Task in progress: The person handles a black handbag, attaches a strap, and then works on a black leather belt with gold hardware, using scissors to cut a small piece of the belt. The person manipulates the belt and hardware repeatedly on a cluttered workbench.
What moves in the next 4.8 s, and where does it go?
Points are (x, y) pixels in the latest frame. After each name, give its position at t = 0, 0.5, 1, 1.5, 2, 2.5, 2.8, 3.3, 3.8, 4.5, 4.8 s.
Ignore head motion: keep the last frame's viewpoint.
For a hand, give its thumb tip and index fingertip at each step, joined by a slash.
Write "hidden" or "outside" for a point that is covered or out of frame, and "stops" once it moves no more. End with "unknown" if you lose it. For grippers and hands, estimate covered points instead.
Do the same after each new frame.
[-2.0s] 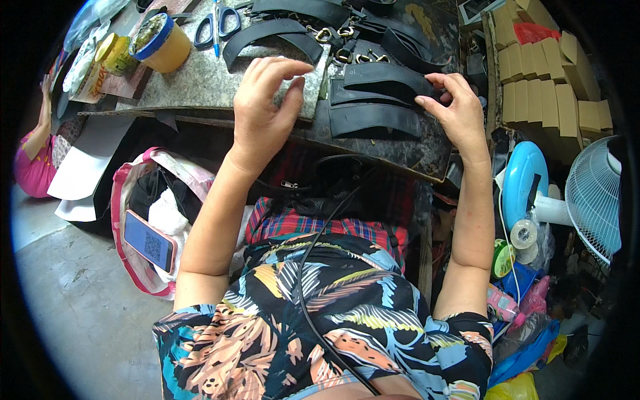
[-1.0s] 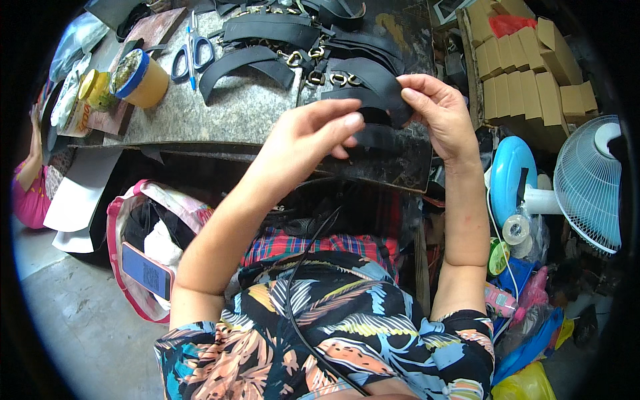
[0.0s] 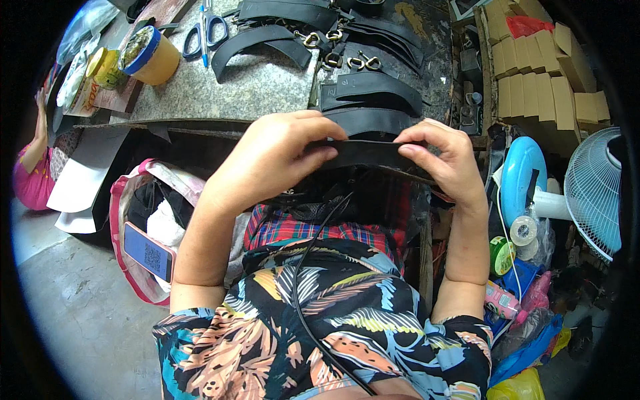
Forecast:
curved black leather strap piece: (365, 154) (360, 148) (369, 167) (381, 154) (378, 133) (363, 145) (369, 158) (376, 179) (382, 144) (368, 111) (368, 111)
curved black leather strap piece: (378, 87) (378, 87) (378, 87) (378, 87) (377, 85) (364, 120) (371, 132) (360, 123) (381, 100) (381, 94) (381, 94)
left hand: (323, 153)/(337, 137) (314, 134)/(321, 108) (316, 162)/(329, 146) (321, 158)/(338, 148) (323, 139)/(340, 129) (322, 113)/(337, 87) (339, 144)/(350, 112) (332, 187)/(361, 183) (335, 137)/(356, 123) (336, 118)/(348, 91) (350, 108)/(360, 81)
right hand: (402, 151)/(399, 142) (406, 155)/(398, 138) (415, 171)/(414, 148) (421, 151)/(425, 137) (405, 102)/(405, 84) (396, 138)/(386, 116) (393, 148)/(388, 134) (389, 129)/(380, 105) (412, 99)/(400, 91) (403, 70)/(405, 65) (396, 72)/(399, 66)

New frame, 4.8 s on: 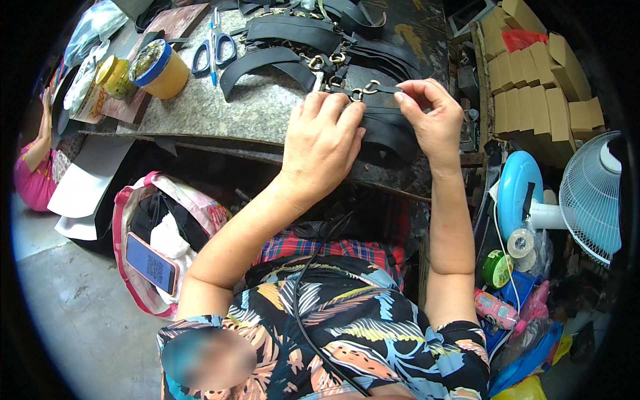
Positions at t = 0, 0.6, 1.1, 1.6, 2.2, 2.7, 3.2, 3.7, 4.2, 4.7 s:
gold clasp with small black leather tab: (375, 87) (379, 93) (367, 92) (373, 90) (361, 93) (364, 85) hidden hidden hidden hidden
blue-handled scissors: (214, 48) (214, 48) (214, 48) (214, 48) (214, 48) (214, 48) (214, 48) (214, 48) (213, 55) (311, 7)
blue and white pen: (213, 55) (213, 55) (213, 55) (213, 55) (213, 55) (213, 55) (221, 64) (259, 30) (232, 33) (232, 33)
left hand: (352, 130)/(361, 104) (372, 96)/(373, 88) (367, 94)/(366, 91) (372, 90)/(369, 89) (374, 93)/(368, 88) (371, 74)/(371, 77) (374, 75)/(375, 65) (377, 68)/(374, 56) (372, 74)/(371, 59) (372, 78)/(372, 73)
right hand: (395, 95)/(398, 89) (389, 94)/(384, 90) (381, 90)/(381, 90) (381, 89)/(380, 89) (378, 92)/(383, 91) (383, 68)/(385, 66) (203, 53)/(210, 39) (251, 11)/(255, 9) (214, 52)/(225, 32) (318, 12)/outside

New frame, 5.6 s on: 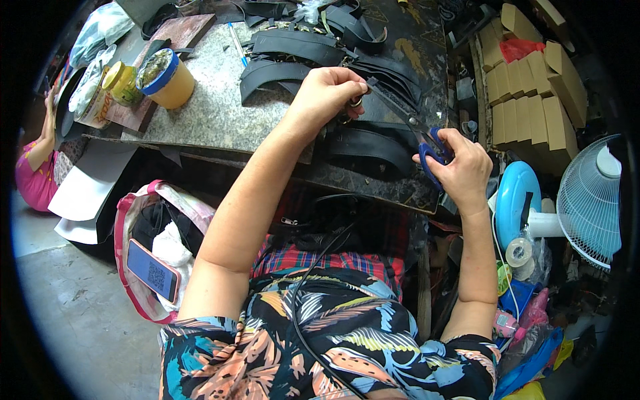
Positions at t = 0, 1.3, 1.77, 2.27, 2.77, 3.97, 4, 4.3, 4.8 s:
gold clasp with small black leather tab: (357, 98) (348, 90) (346, 87) (345, 89) (343, 93) (369, 60) (376, 44) outside (399, 35)
blue-handled scissors: (418, 130) (437, 130) (411, 134) (409, 136) (410, 140) (415, 94) stops
left hand: (366, 83)/(368, 88) (359, 73)/(362, 81) (354, 71)/(359, 78) (355, 72)/(358, 79) (358, 73)/(358, 81) (358, 72)/(358, 61) (358, 73)/(359, 61) (370, 89)/(372, 82) (369, 94)/(373, 86)
right hand: (419, 156)/(440, 138) (432, 139)/(434, 151) (409, 158)/(423, 158) (404, 159)/(423, 163) (410, 164)/(423, 163) (376, 37)/(375, 42) (384, 20)/(384, 27) outside (390, 26)/(392, 24)

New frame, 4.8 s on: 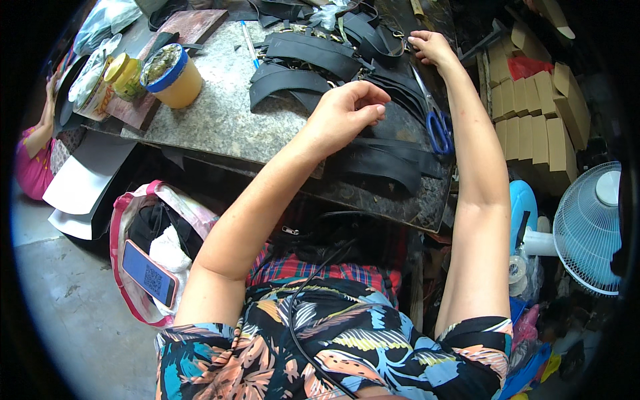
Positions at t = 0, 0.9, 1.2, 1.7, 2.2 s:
gold clasp with small black leather tab: (411, 47) (403, 86) (395, 105) (388, 94) (386, 105)
left hand: (382, 109)/(385, 101) (386, 97)/(371, 52) (385, 110)/(394, 95) (384, 111)/(388, 88) (386, 110)/(388, 100)
right hand: (404, 37)/(405, 35) (425, 62)/(416, 62) (419, 76)/(411, 73) (405, 105)/(404, 90) (390, 112)/(388, 109)

